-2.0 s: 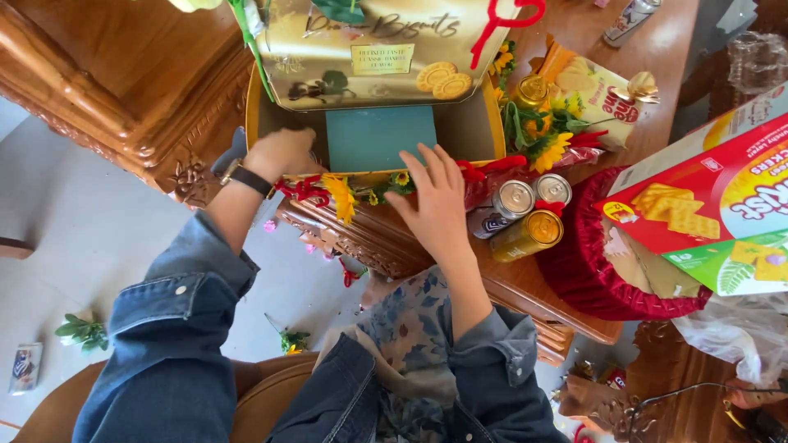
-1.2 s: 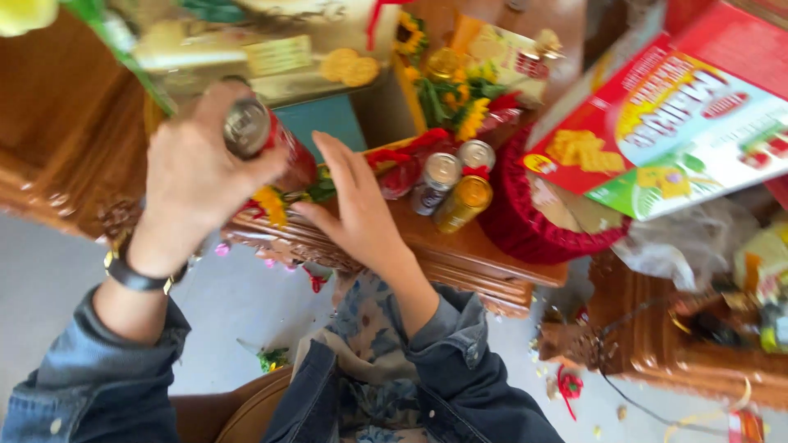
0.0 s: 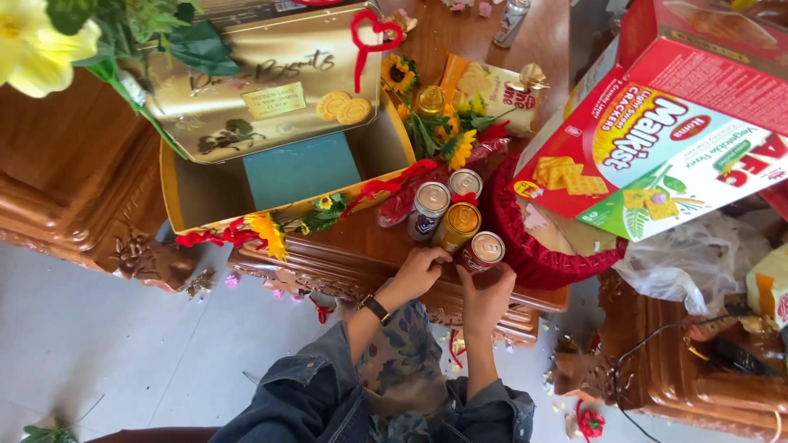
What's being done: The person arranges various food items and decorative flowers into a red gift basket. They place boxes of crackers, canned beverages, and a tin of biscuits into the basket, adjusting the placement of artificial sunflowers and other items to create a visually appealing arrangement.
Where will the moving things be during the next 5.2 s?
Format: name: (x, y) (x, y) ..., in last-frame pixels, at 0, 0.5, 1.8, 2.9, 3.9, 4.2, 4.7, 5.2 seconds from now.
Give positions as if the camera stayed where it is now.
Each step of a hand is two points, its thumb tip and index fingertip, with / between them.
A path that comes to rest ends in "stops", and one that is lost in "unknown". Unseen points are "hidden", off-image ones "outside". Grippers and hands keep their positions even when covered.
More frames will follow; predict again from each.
gold rectangular biscuit tin: (265, 89) (265, 89) (265, 94) (272, 93) (287, 90) (290, 90) (288, 90) (273, 100)
left hand: (439, 266)/(452, 258) (437, 257)/(447, 250) (329, 57)/(306, 13) (304, 68)/(293, 18) (205, 150)/(186, 158) (207, 152)/(188, 162) (192, 147)/(170, 148) (200, 236)/(175, 219)
right hand: (457, 268)/(500, 263) (454, 260)/(492, 255) outside outside (345, 124)/(387, 96) (346, 127)/(387, 98) (353, 129)/(391, 99) (425, 309)/(438, 239)

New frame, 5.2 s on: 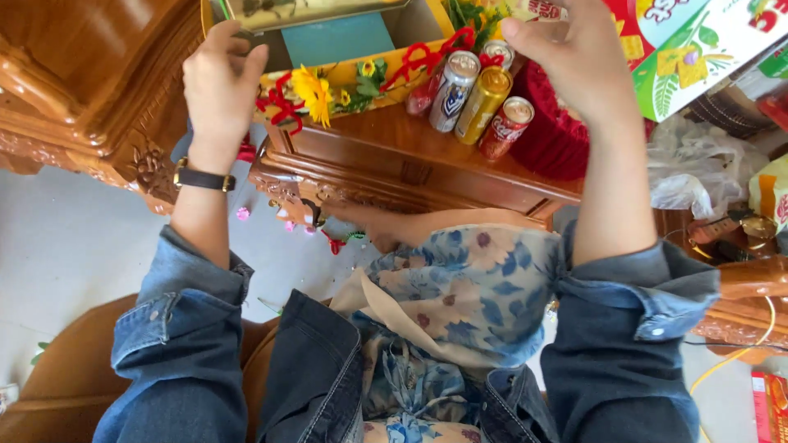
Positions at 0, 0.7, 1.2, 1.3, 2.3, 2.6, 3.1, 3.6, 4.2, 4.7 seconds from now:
silver and blue Tiger can: (453, 91) (453, 91) (453, 91) (453, 91) (465, 82) (467, 81) (478, 50) (620, 42) (634, 56) (618, 62)
silver can with red bow: (496, 57) (496, 57) (496, 57) (496, 57) (492, 57) (500, 54) (521, 19) (716, 35) (666, 75) (660, 73)
left hand: (262, 51)/(240, 27) (376, 90)/(368, 67) (492, 124)/(493, 106) (495, 118)/(496, 93) (468, 98)/(470, 46) (468, 101)/(473, 51) (479, 77)/(487, 18) (622, 66)/outside (632, 79)/outside (589, 95)/(605, 36)
right hand: (510, 32)/outside (508, 110)/(507, 69) (506, 129)/(528, 99) (507, 133)/(527, 102) (513, 76)/(487, 42) (507, 71)/(492, 32) (506, 38)/outside (701, 40)/outside (655, 79)/(755, 20) (650, 80)/(744, 37)

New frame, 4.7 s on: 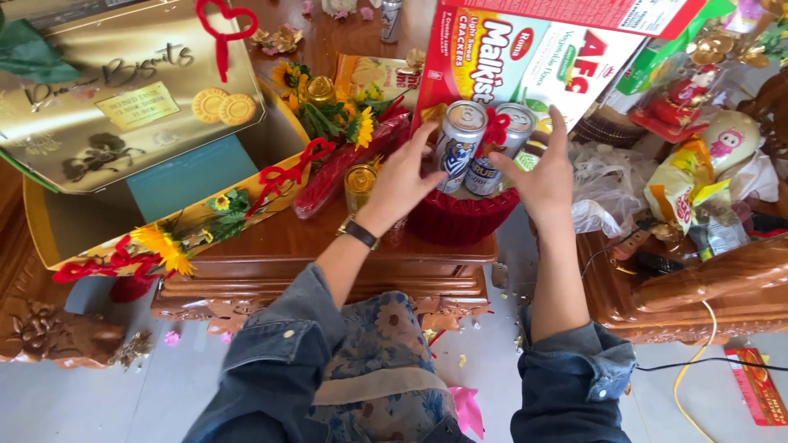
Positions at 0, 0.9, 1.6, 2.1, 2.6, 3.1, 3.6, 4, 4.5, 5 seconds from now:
red Coca-Cola can: hidden (388, 217) (557, 193) (537, 168) stops
tall gold can: (359, 188) (356, 191) (430, 186) (409, 147) (442, 149) (486, 165) (483, 175) (483, 178) (474, 175) (478, 174)
silver can with red bow: (497, 149) (516, 133) stops
left hand: (447, 176)/(439, 123) (368, 219)/(354, 184) (451, 222)/(425, 176) (427, 179)/(398, 140) (463, 185)/(432, 136) (494, 202)/(469, 156) (489, 195)/(457, 175) (459, 182)/(443, 131) (448, 187)/(431, 134) (456, 211)/(418, 147)
right hand: (489, 159)/(554, 108) (367, 230)/(407, 212) (519, 206)/(573, 193) (512, 187)/(549, 162) (507, 191)/(549, 162) (510, 216)/(549, 202) (459, 210)/(496, 189) (450, 209)/(497, 191) (445, 213)/(487, 191) (457, 216)/(489, 196)

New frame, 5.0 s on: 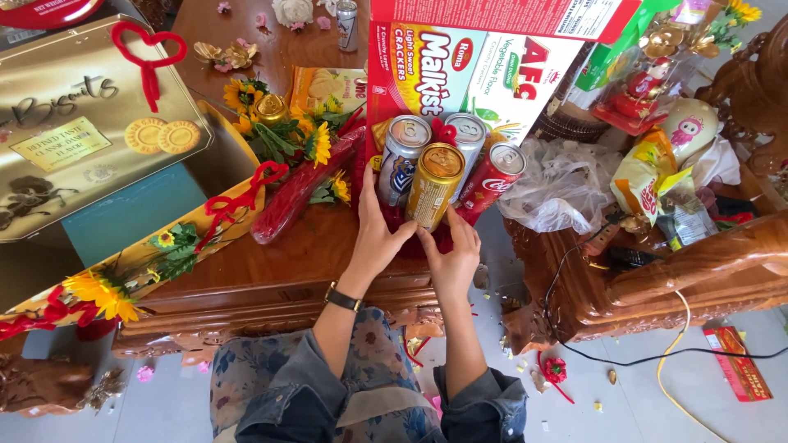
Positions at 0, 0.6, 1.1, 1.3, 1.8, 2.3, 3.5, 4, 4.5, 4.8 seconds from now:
red Coca-Cola can: (494, 177) (509, 175) (496, 172) (497, 174) (493, 170) (492, 174) (353, 246) (332, 229) stops
left hand: (413, 227)/(369, 163) (434, 237)/(377, 180) (433, 241)/(377, 183) (433, 240)/(375, 183) (430, 238)/(375, 183) (430, 237)/(377, 184) (292, 311)/(240, 281) (251, 309)/(210, 283) (261, 237)/(246, 206) (291, 132)/(274, 118)
right hand: (418, 230)/(448, 207) (475, 194)/(511, 175) (467, 196)/(498, 171) (468, 198)/(510, 168) (468, 195)/(504, 173) (463, 197)/(502, 173) (333, 266)/(365, 238) (316, 245)/(353, 220) (329, 265)/(358, 235) (334, 283)/(355, 236)

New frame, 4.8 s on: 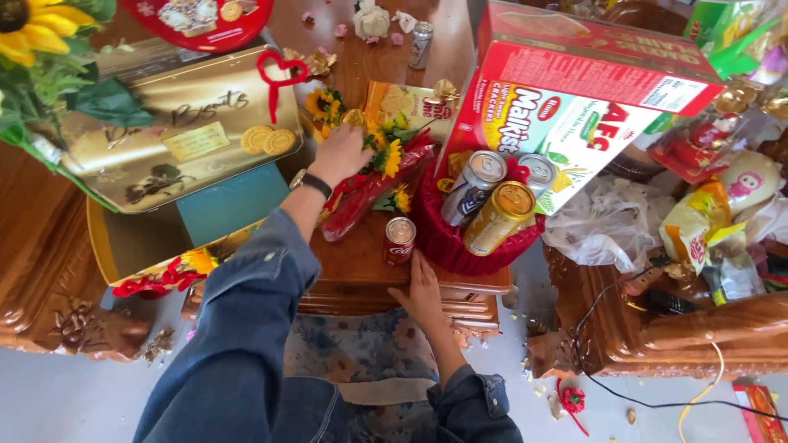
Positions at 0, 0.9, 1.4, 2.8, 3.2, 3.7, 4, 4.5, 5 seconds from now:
artificial sunflower with leaves: (388, 155) (436, 93) (376, 220) (327, 338) (276, 331) outside (120, 365) (385, 175) (368, 222)
left hand: (375, 151)/(360, 136) (366, 108)/(381, 101) (337, 259)/(331, 248) (308, 365)/(302, 331) (274, 350)/(262, 327) (7, 422)/outside (198, 269)/(174, 278) (385, 187)/(373, 171) (358, 246)/(366, 226)
right hand: (389, 289)/(415, 250) (390, 292)/(415, 251) (409, 309)/(421, 276) (305, 362)/(310, 354) (358, 345)/(364, 326) (468, 288)/(474, 279) (410, 280)/(412, 265) (466, 299)/(472, 286) (640, 155)/(703, 97)

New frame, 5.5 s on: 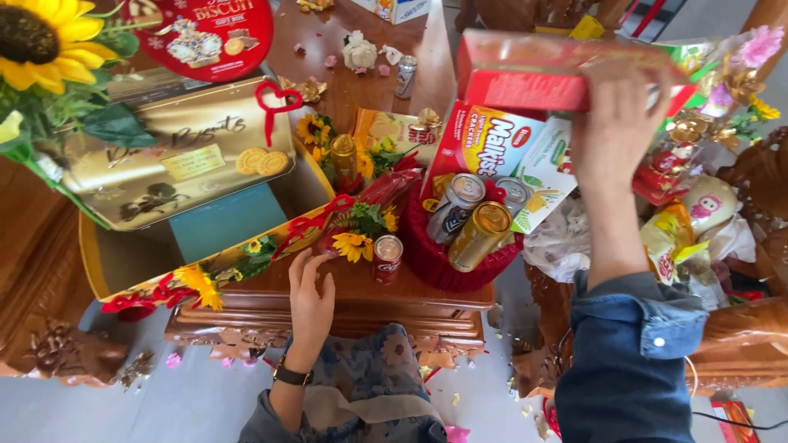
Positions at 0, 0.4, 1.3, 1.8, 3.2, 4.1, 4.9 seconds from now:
red plain crackers box: (569, 74) (502, 148) outside (19, 253) (85, 239) stops
white and green AFC cracker box: (548, 170) (548, 170) (548, 170) (548, 170) (562, 160) (564, 163) hidden
left hand: (329, 275)/(328, 257) (317, 281)/(321, 256) outside (12, 273)/outside (58, 322)/(17, 310) (160, 327)/(92, 309) (145, 357)/(69, 335)
right hand: (603, 96)/(586, 69) (495, 202)/(513, 168) (284, 297)/(288, 252) (307, 289)/(302, 261) (604, 146)/(634, 124) (602, 145)/(603, 134) unknown

